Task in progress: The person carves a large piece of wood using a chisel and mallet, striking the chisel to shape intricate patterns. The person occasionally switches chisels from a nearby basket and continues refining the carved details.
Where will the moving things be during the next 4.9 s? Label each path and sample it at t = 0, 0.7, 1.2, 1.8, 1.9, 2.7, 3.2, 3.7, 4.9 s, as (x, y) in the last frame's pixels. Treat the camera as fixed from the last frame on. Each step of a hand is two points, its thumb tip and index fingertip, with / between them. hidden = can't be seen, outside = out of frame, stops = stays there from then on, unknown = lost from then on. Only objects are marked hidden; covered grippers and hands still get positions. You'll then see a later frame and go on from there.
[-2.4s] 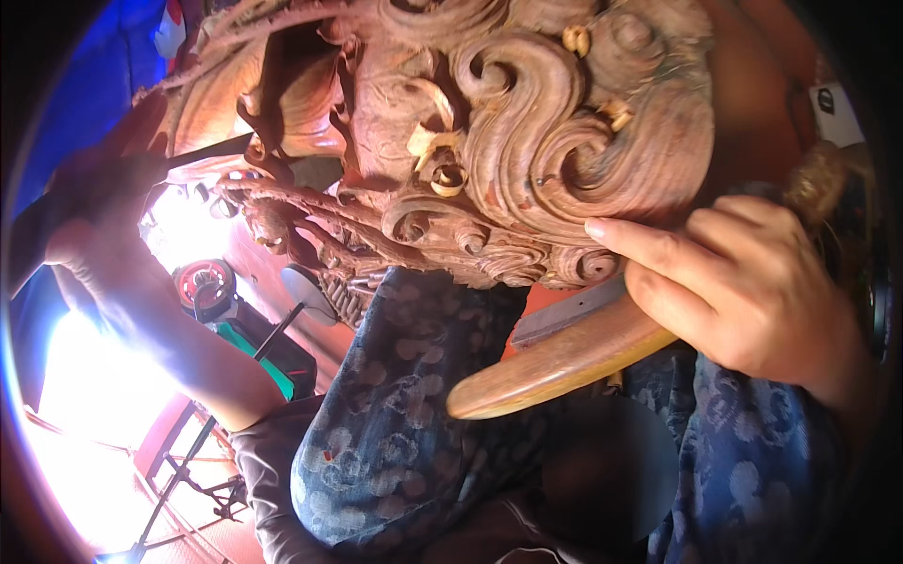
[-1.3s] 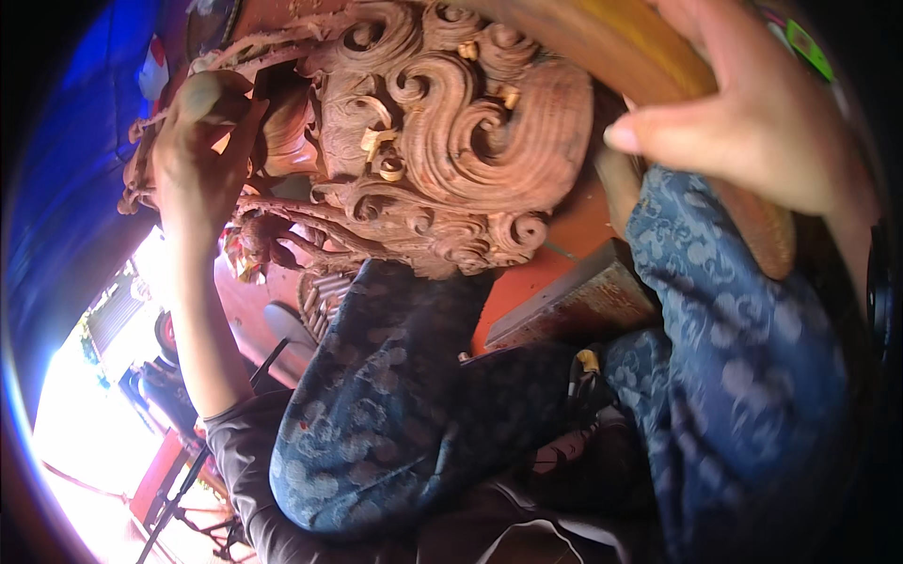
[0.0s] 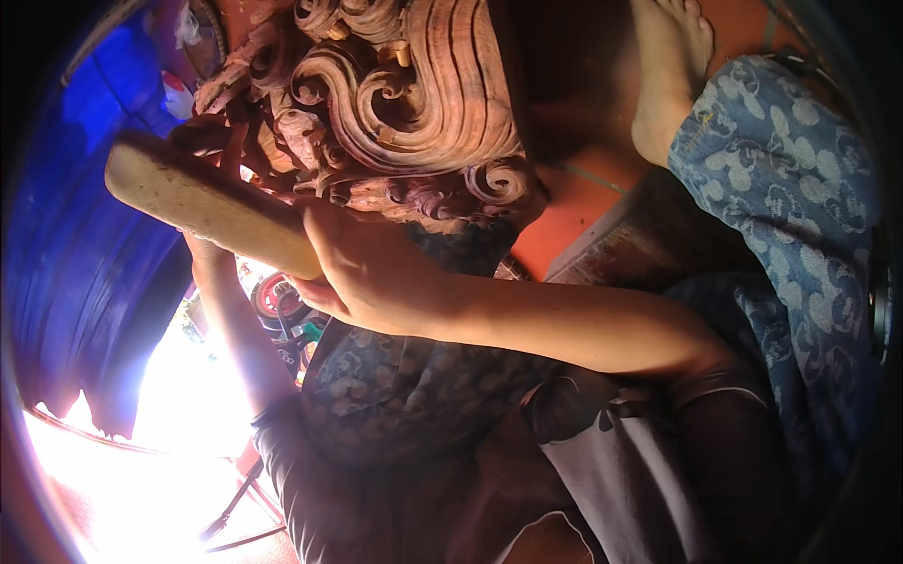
long flat wooden mallet: (289, 240) (275, 273) (286, 244) (272, 236) (271, 254) (279, 236) (315, 154) (310, 163) (335, 170)
dark-handled carving chisel: (214, 138) (208, 145) (208, 140) (216, 141) (215, 144) (220, 136) (217, 103) (204, 102) (222, 89)
left hand: (241, 125)/(225, 125) (238, 134)/(217, 126) (237, 130)/(212, 123) (248, 131)/(224, 120) (244, 132)/(220, 121) (250, 133)/(231, 122) (237, 102)/(215, 93) (222, 109)/(198, 101) (220, 105)/(219, 90)
right hand: (298, 280)/(314, 238) (298, 317)/(298, 252) (299, 290)/(310, 241) (289, 288)/(300, 229) (290, 300)/(297, 239) (290, 272)/(309, 226) (280, 201)/(333, 142) (262, 198)/(308, 139) (315, 213)/(343, 136)

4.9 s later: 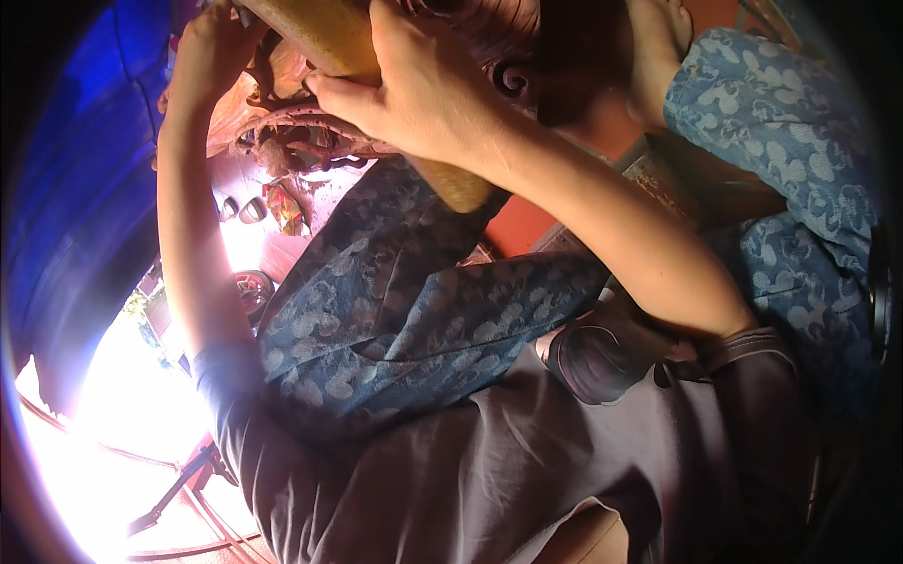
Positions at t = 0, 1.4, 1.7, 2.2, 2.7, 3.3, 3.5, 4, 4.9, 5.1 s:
long flat wooden mallet: (360, 59) (360, 63) (362, 61) (360, 66) (371, 40) (366, 62) (367, 53) (359, 61) (362, 86) (355, 56)
dark-handled carving chisel: (246, 14) hidden hidden (210, 14) outside (236, 13) (253, 5) (252, 19) (235, 33) (230, 37)
left hand: (239, 28)/(243, 15) (240, 23)/(239, 10) (232, 29)/(233, 13) (259, 19)/outside (272, 6)/outside (268, 16)/outside (266, 15)/outside (271, 15)/outside (262, 30)/(269, 14) (257, 48)/(252, 32)
right hand: (329, 93)/(373, 36) (319, 98)/(371, 52) (324, 101)/(378, 50) (327, 103)/(375, 52) (325, 78)/(386, 42) (333, 95)/(384, 48) (321, 90)/(382, 55) (310, 104)/(375, 53) (325, 131)/(375, 92) (308, 95)/(366, 62)

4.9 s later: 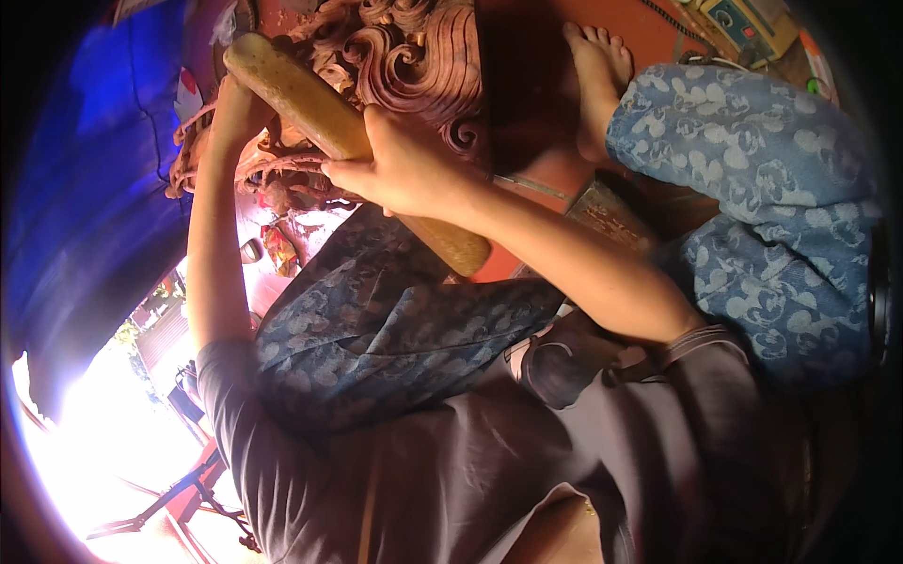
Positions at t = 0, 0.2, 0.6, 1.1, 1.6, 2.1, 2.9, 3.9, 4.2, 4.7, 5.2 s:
long flat wooden mallet: (356, 138) (351, 114) (368, 106) (360, 118) (362, 131) (373, 137) (370, 128) (357, 137) (366, 135) (379, 115) (361, 131)
dark-handled carving chisel: (253, 80) (250, 83) (244, 80) (254, 79) (249, 85) (251, 86) (254, 88) (253, 93) (247, 92) (238, 91) (233, 98)
left hand: (275, 79)/(281, 66) (271, 97)/(268, 82) (264, 86)/(256, 75) (268, 87)/(262, 67) (252, 94)/(246, 82) (267, 94)/(263, 77) (263, 94)/(253, 82) (264, 93)/(269, 82) (259, 101)/(261, 93) (258, 97)/(257, 89) (241, 107)/(229, 103)
right hand: (325, 174)/(366, 144) (314, 144)/(359, 119) (325, 132)/(367, 108) (324, 153)/(365, 114) (332, 159)/(364, 117) (345, 163)/(380, 122) (334, 155)/(366, 109) (338, 171)/(371, 133) (349, 165)/(376, 127) (347, 146)/(380, 109) (337, 163)/(361, 118)

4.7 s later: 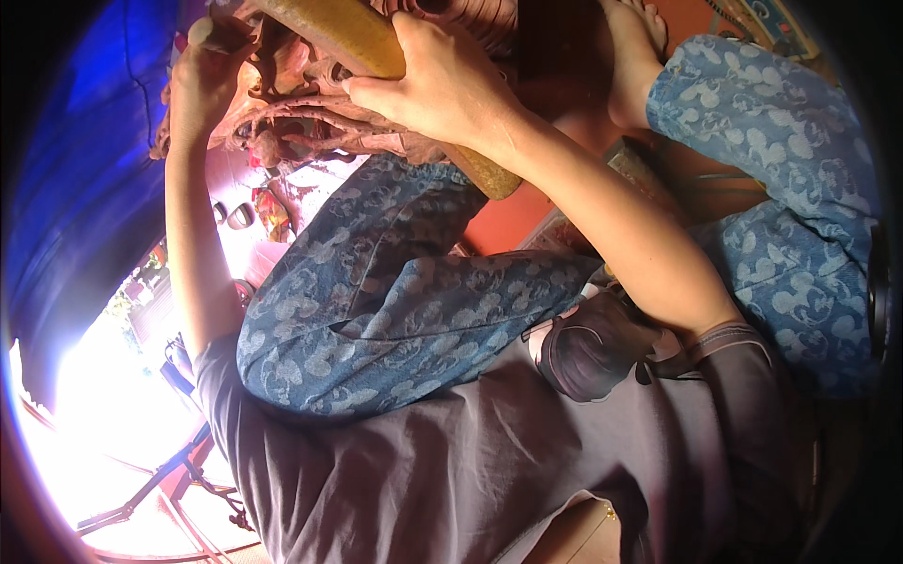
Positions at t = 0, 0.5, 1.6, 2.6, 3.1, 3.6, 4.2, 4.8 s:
long flat wooden mallet: (388, 56) (367, 72) (377, 70) (376, 70) (375, 64) (390, 38) (378, 64) (388, 41)
dark-handled carving chisel: (226, 38) (221, 49) (230, 48) (233, 47) (234, 47) (239, 31) (248, 31) (246, 22)
left hand: (248, 44)/(248, 36) (229, 58)/(217, 55) (229, 57)/(224, 40) (234, 58)/(231, 44) (231, 57)/(227, 44) (257, 36)/(243, 27) (252, 37)/(247, 24) (252, 39)/(243, 33)
right hand: (349, 89)/(389, 51) (336, 107)/(367, 59) (354, 98)/(378, 48) (352, 97)/(376, 52) (345, 96)/(373, 54) (356, 66)/(396, 29) (348, 100)/(388, 57) (352, 70)/(396, 33)

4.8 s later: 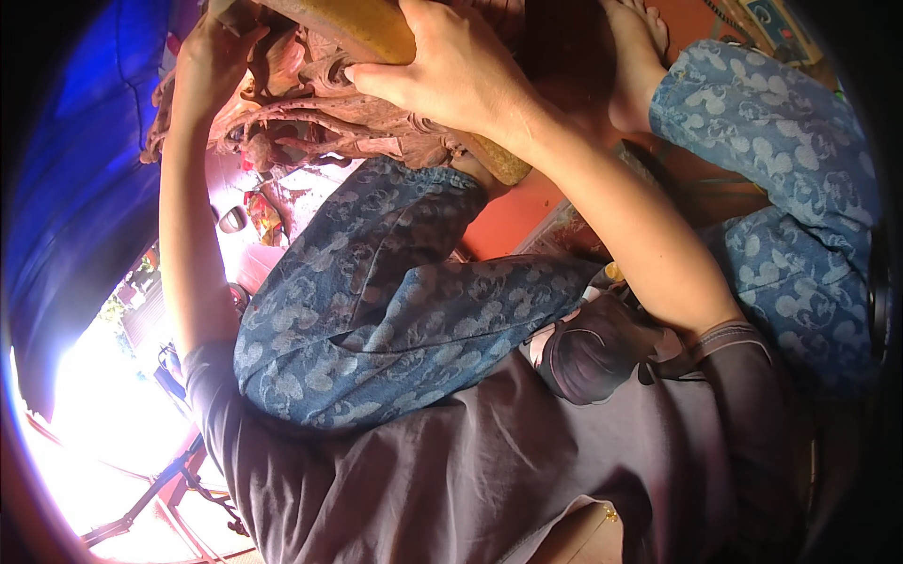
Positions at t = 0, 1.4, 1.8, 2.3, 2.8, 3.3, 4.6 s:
long flat wooden mallet: (392, 39) hidden (580, 126) (627, 134) (631, 153) (603, 162) (606, 154)
dark-handled carving chisel: (243, 18) (322, 144) (350, 148) (197, 141) (213, 147) (233, 115) (235, 91)
left hand: (249, 35)/(240, 29) (382, 161)/(374, 117) (392, 166)/(386, 109) (138, 162)/(169, 145) (204, 174)/(176, 172) (222, 134)/(208, 134) (242, 106)/(236, 95)

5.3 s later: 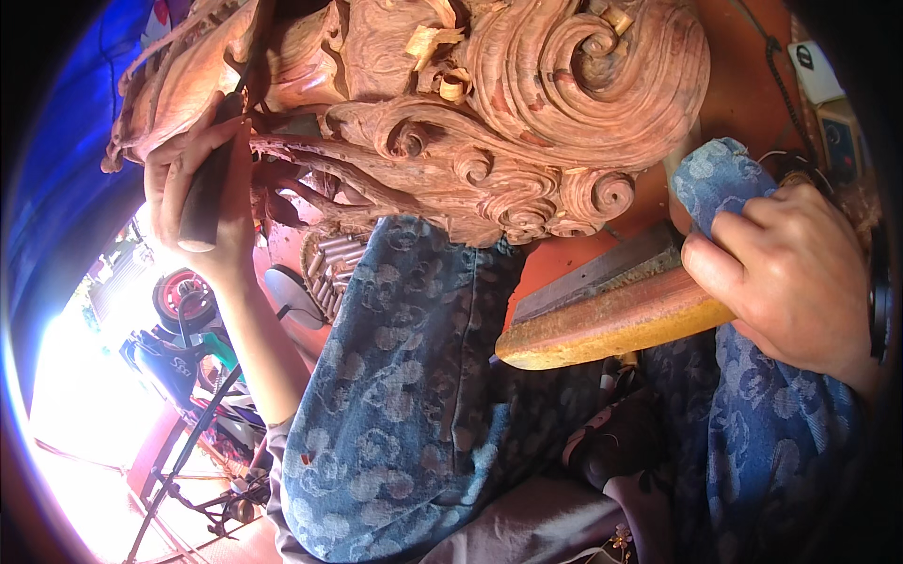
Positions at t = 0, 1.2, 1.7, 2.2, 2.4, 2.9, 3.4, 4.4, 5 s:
long flat wooden mallet: (677, 303) (505, 140) (533, 268) (589, 265) (598, 249) (705, 44) (694, 56) (657, 102) (685, 101)
dark-handled carving chisel: (230, 113) (263, 109) (258, 115) (227, 129) (177, 94) outside outside (248, 12) (222, 12)
left hand: (244, 132)/(235, 116) (269, 106)/(262, 85) (270, 139)/(253, 119) (244, 145)/(229, 137) (195, 93)/(187, 73) outside (270, 3)/outside (267, 19)/outside (256, 32)/outside
right hand: (736, 295)/(722, 264) (579, 116)/(549, 68) (610, 197)/(571, 142) (642, 229)/(617, 185) (661, 257)/(618, 173) (681, 122)/(655, 18) (669, 135)/(674, 82) (598, 178)/(620, 129) (630, 179)/(632, 108)

